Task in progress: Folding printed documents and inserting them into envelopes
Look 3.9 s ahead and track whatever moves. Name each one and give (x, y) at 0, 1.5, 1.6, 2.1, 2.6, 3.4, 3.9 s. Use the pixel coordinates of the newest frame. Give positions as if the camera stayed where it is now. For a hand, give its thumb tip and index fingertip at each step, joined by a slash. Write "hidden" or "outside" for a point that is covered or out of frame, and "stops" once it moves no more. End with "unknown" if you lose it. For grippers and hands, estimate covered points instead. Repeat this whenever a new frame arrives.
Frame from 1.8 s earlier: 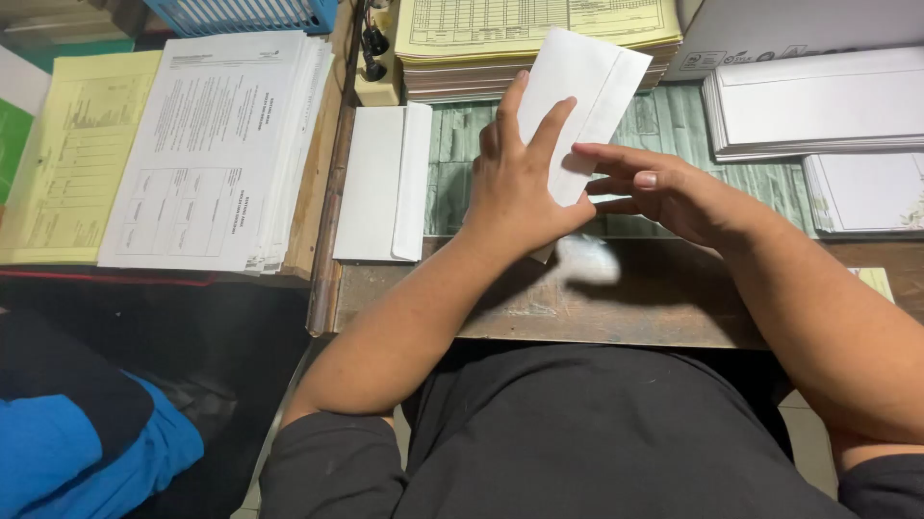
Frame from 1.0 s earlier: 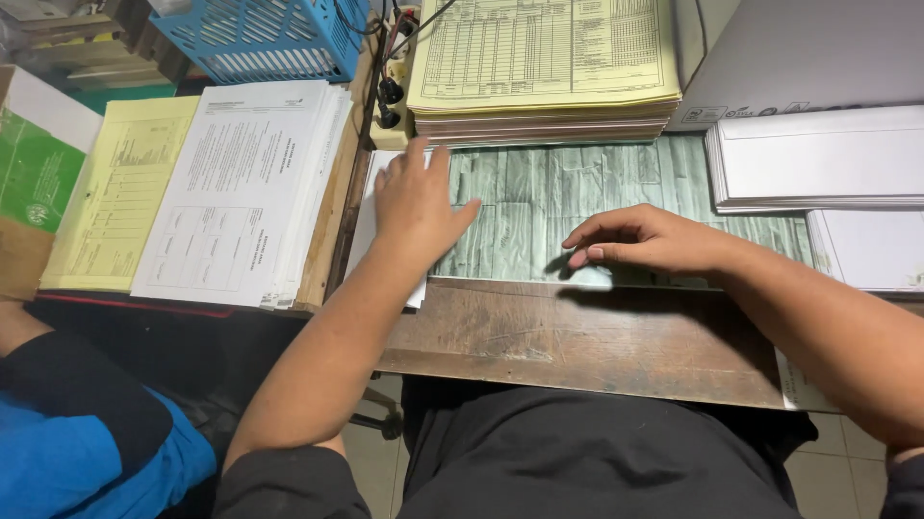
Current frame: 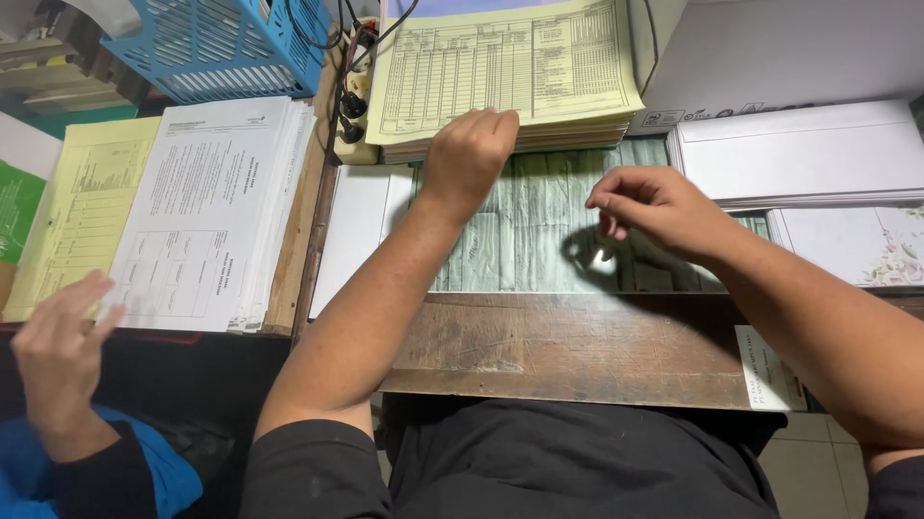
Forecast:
yellow printed form: (502, 69) (530, 253) (523, 255) (518, 257) stops
left hand: (502, 122)/(510, 132) (539, 312)/(539, 264) (541, 301)/(540, 256) (544, 301)/(541, 246) (549, 311)/(542, 239) (553, 309)/(531, 219) (553, 308)/(536, 219)
right hand: (597, 204)/(587, 213) (619, 221)/(603, 220) (608, 233)/(589, 233) (592, 262)/(580, 233) (581, 269)/(578, 233) (568, 270)/(561, 226) (568, 270)/(561, 228)

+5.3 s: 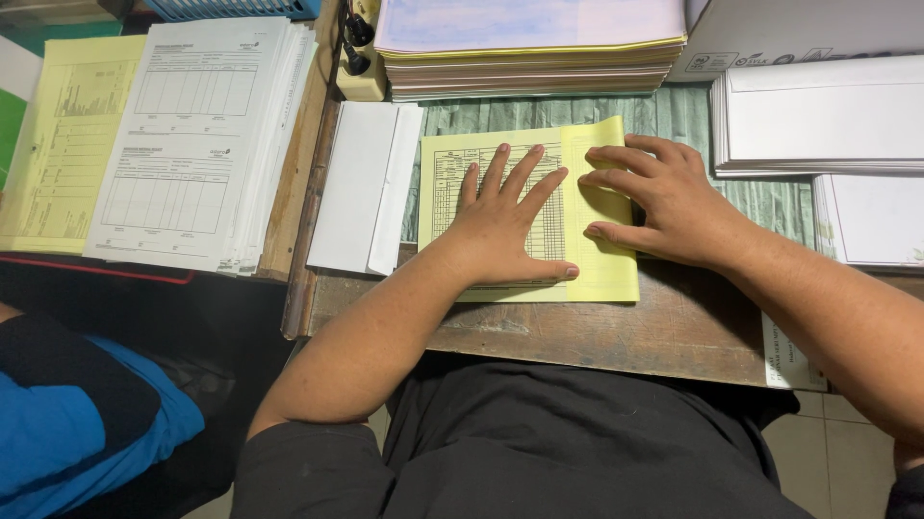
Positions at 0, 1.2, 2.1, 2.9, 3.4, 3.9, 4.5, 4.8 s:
yellow printed form: (531, 213) (529, 216) (526, 214) (522, 213) (527, 213) (532, 211) (584, 157) (538, 179)
left hand: (577, 275)/(561, 173) (574, 280)/(562, 169) (575, 277)/(560, 166) (574, 279)/(559, 168) (575, 276)/(559, 167) (581, 271)/(552, 145) (600, 292)/(589, 252) (606, 328)/(614, 315)
right hand: (587, 230)/(585, 181) (615, 301)/(601, 206) (561, 201)/(585, 127) (597, 331)/(594, 232) (586, 178)/(621, 101) (605, 185)/(649, 94) (690, 185)/(687, 194) (615, 242)/(599, 227)

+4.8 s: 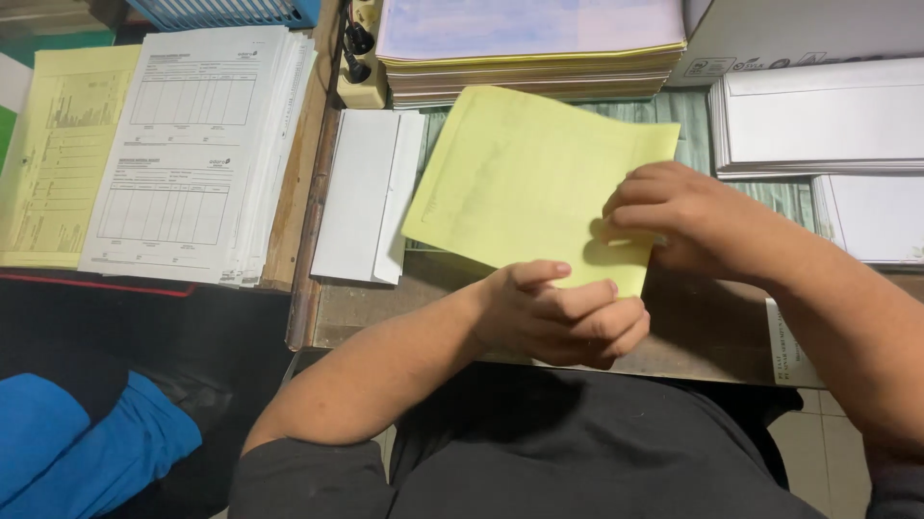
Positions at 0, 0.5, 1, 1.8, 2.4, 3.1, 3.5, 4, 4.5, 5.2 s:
yellow printed form: (541, 185) (558, 202) (547, 201) (532, 206) stops
left hand: (621, 332)/(628, 319) (560, 245)/(558, 204) (524, 245)/(543, 201) (539, 215)/(538, 148) (555, 254)/(547, 173) (559, 269)/(557, 165) (560, 269)/(556, 165) (558, 275)/(548, 164) stops
right hand: (621, 245)/(604, 232) (646, 232)/(622, 222) (594, 223)/(592, 181) (581, 226)/(576, 187) (585, 245)/(584, 181) (604, 266)/(594, 181) (595, 266)/(582, 165) stops

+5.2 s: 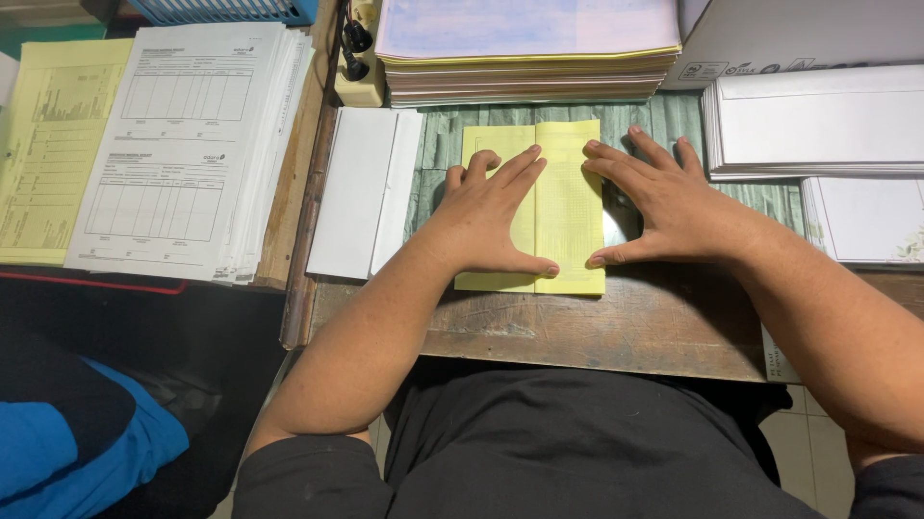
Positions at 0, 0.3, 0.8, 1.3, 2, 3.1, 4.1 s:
right hand: (594, 269)/(582, 162) (585, 274)/(588, 166) (587, 275)/(587, 167) (593, 305)/(583, 172) (571, 221)/(585, 137) (622, 294)/(638, 271) (549, 180)/(541, 135)

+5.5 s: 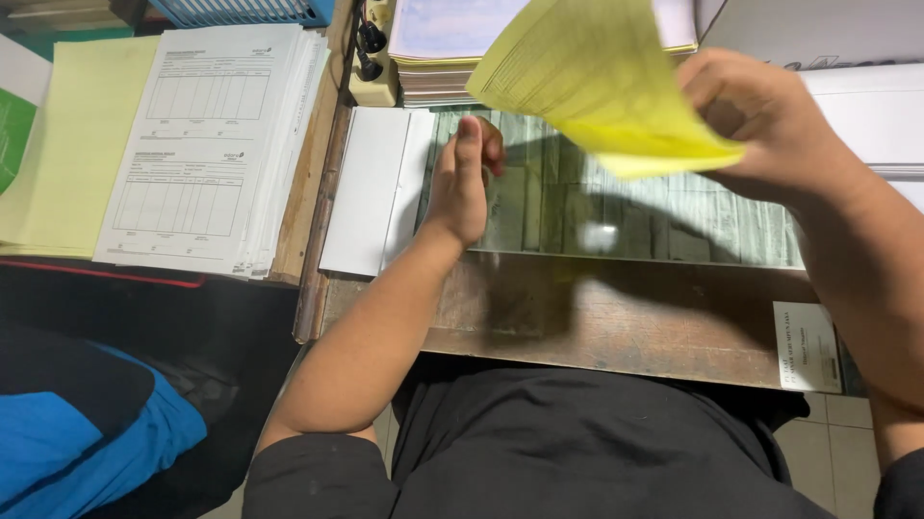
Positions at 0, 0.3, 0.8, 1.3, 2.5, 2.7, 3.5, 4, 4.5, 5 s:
yellow printed form: (599, 87) (565, 195) (555, 197) (571, 204) (573, 208) stops
left hand: (465, 125)/(491, 161) (533, 141)/(522, 147) (544, 196)/(505, 172) (542, 202)/(550, 185) (586, 230)/(579, 164) stops
right hand: (667, 152)/(676, 124) (629, 241)/(609, 250) (577, 223)/(576, 155) (586, 218)/(582, 173) (616, 228)/(597, 139) (617, 226)/(603, 141) (619, 229)/(598, 145) (620, 230)/(604, 144) (626, 217)/(602, 147) (608, 210)/(590, 134)

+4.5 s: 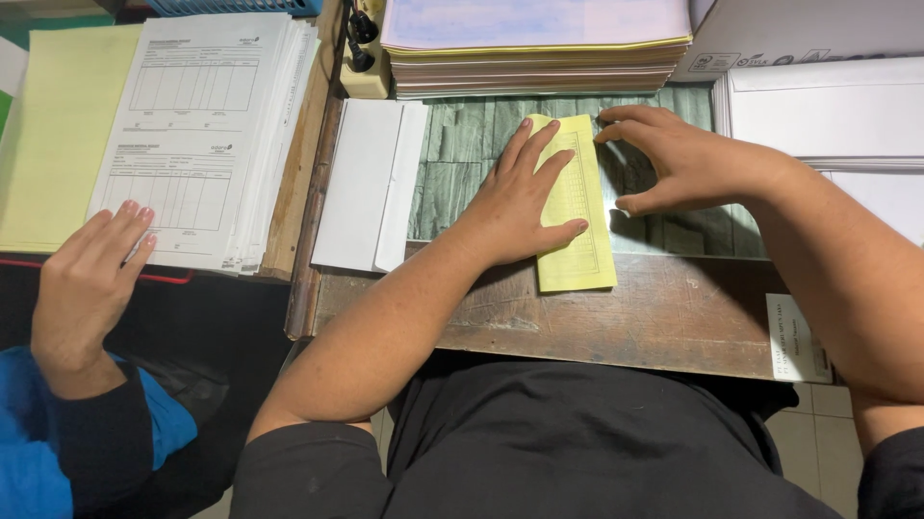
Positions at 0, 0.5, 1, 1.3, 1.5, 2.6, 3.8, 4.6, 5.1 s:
yellow printed form: (570, 202) (571, 203) (570, 203) (570, 203) (570, 203) (570, 204) (570, 202) (629, 204) (644, 216)
white envelope: (832, 110) (832, 110) (832, 110) (832, 110) (832, 110) (832, 110) (832, 110) (862, 106) (887, 56)
left hand: (585, 225)/(570, 154) (585, 227)/(569, 155) (584, 230)/(566, 156) (580, 222)/(532, 135) (579, 225)/(531, 137) (551, 344)/(553, 229) (587, 468)/(529, 387) (627, 275)/(614, 218) (638, 284)/(637, 225)
right hand: (620, 210)/(596, 141) (603, 203)/(584, 127) (585, 248)/(579, 139) (583, 250)/(579, 140) (582, 251)/(578, 139) (584, 252)/(584, 139) (595, 228)/(580, 131) (846, 153)/(844, 153) (899, 28)/(901, 29)

